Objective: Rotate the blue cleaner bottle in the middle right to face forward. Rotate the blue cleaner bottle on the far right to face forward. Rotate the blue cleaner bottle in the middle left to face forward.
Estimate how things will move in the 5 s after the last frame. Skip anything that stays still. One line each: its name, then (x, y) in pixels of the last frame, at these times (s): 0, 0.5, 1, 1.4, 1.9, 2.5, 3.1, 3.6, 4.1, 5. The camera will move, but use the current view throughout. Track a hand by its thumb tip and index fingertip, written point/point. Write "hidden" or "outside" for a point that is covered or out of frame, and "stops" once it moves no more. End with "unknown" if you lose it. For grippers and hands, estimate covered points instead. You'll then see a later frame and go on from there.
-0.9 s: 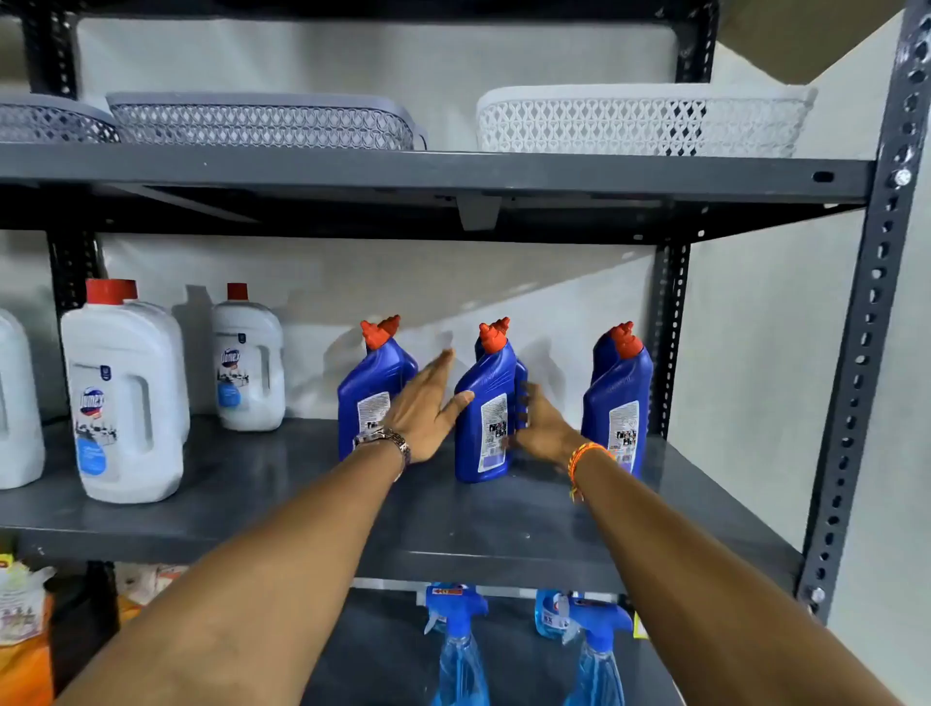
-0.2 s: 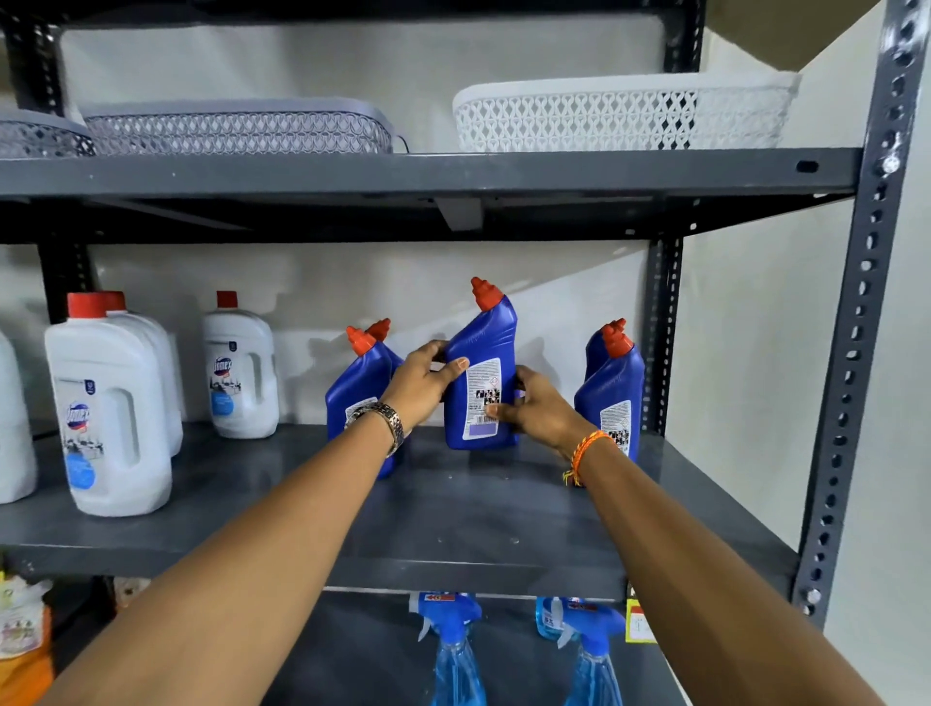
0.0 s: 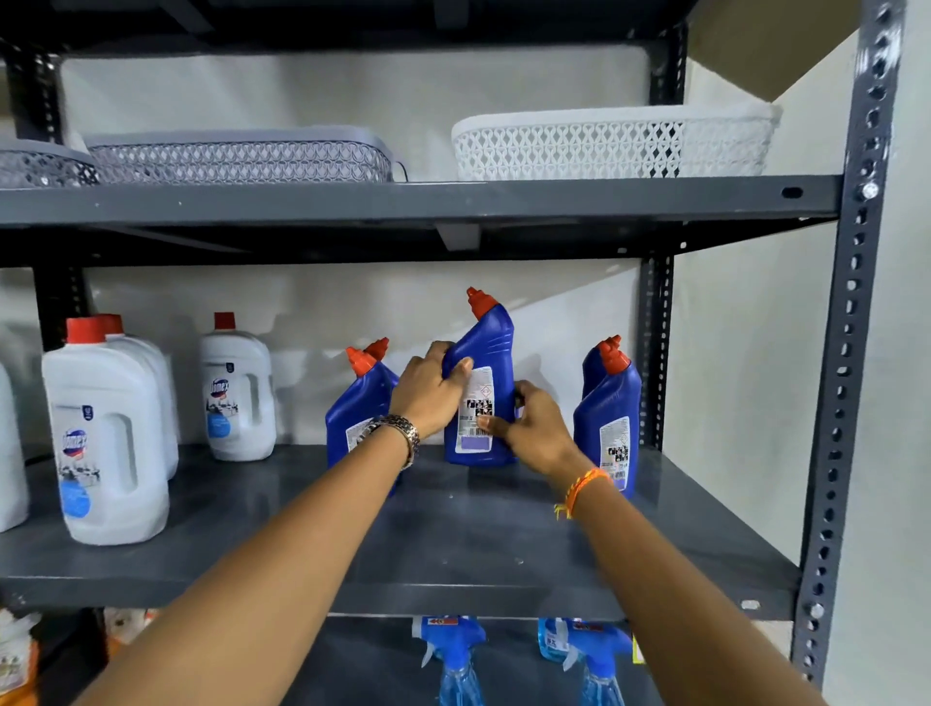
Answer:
blue Harpic bottle with red cap: (482, 389) (471, 395) (472, 426) stops
blue Harpic bottle with red cap: (608, 426) (608, 426) (608, 426) (608, 426) (608, 426) (610, 403) (621, 385) (624, 422) (626, 430) (620, 431)
left hand: (484, 353)/(461, 361) (477, 351)/(462, 338) (468, 394)/(461, 369) (469, 403)/(459, 381) (560, 398)/(550, 375) (596, 395)/(585, 391) (654, 355)/(624, 348) (636, 388)/(622, 361) (622, 406)/(602, 377) (355, 442)/(343, 426)
right hand: (477, 422)/(491, 394) (461, 436)/(480, 398) (479, 456)/(496, 426) (481, 461)/(498, 430) (625, 473)/(644, 431) (618, 442)/(618, 421) (599, 430)/(628, 411) (612, 458)/(625, 421) (613, 464)/(643, 428) (365, 486)/(388, 453)

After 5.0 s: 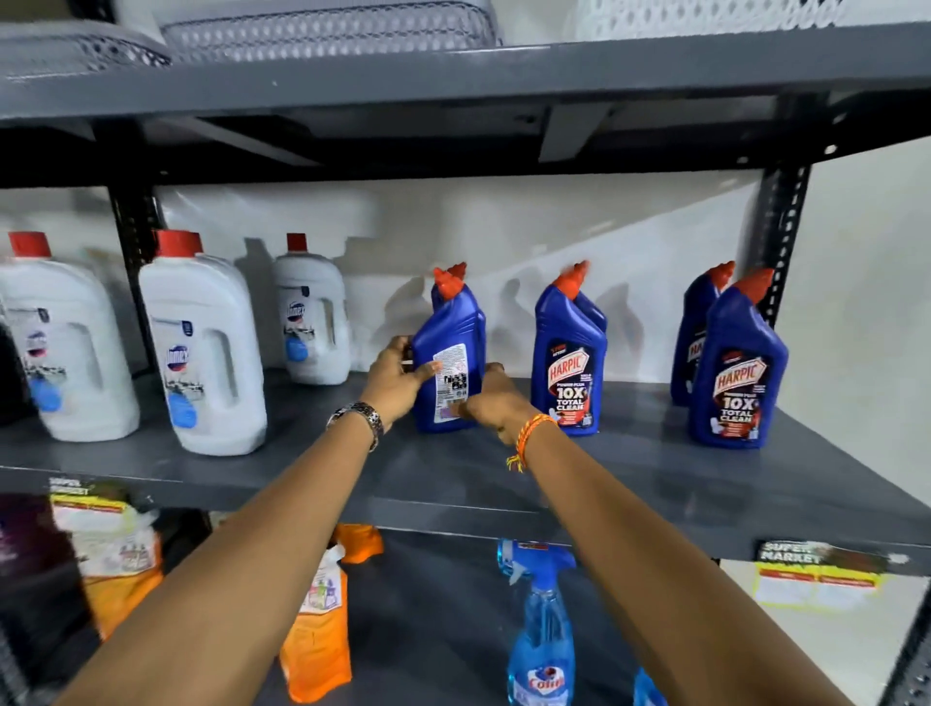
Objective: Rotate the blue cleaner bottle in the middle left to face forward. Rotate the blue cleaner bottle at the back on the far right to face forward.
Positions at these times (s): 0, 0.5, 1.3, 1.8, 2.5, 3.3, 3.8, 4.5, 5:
blue Harpic bottle with red cap: (569, 361) (569, 361) (569, 361) (569, 361) (569, 361) (569, 361) (576, 367) (581, 393) (561, 387)
blue Harpic bottle with red cap: (448, 362) (430, 305) (432, 341) (434, 352) (415, 382) stops
left hand: (438, 370)/(423, 353) (425, 297)/(415, 262) (417, 307)/(422, 288) (424, 370)/(425, 364) (398, 403)/(400, 395) (546, 423)/(532, 389) (553, 425)/(545, 399) (555, 459)/(550, 428) (702, 398)/(680, 372)
right hand: (449, 414)/(468, 383) (433, 351)/(445, 327) (419, 383)/(444, 339) (438, 401)/(445, 373) (423, 443)/(446, 405) (578, 400)/(612, 371) (590, 419)/(600, 392) (594, 453)/(609, 413) (744, 406)/(776, 379)

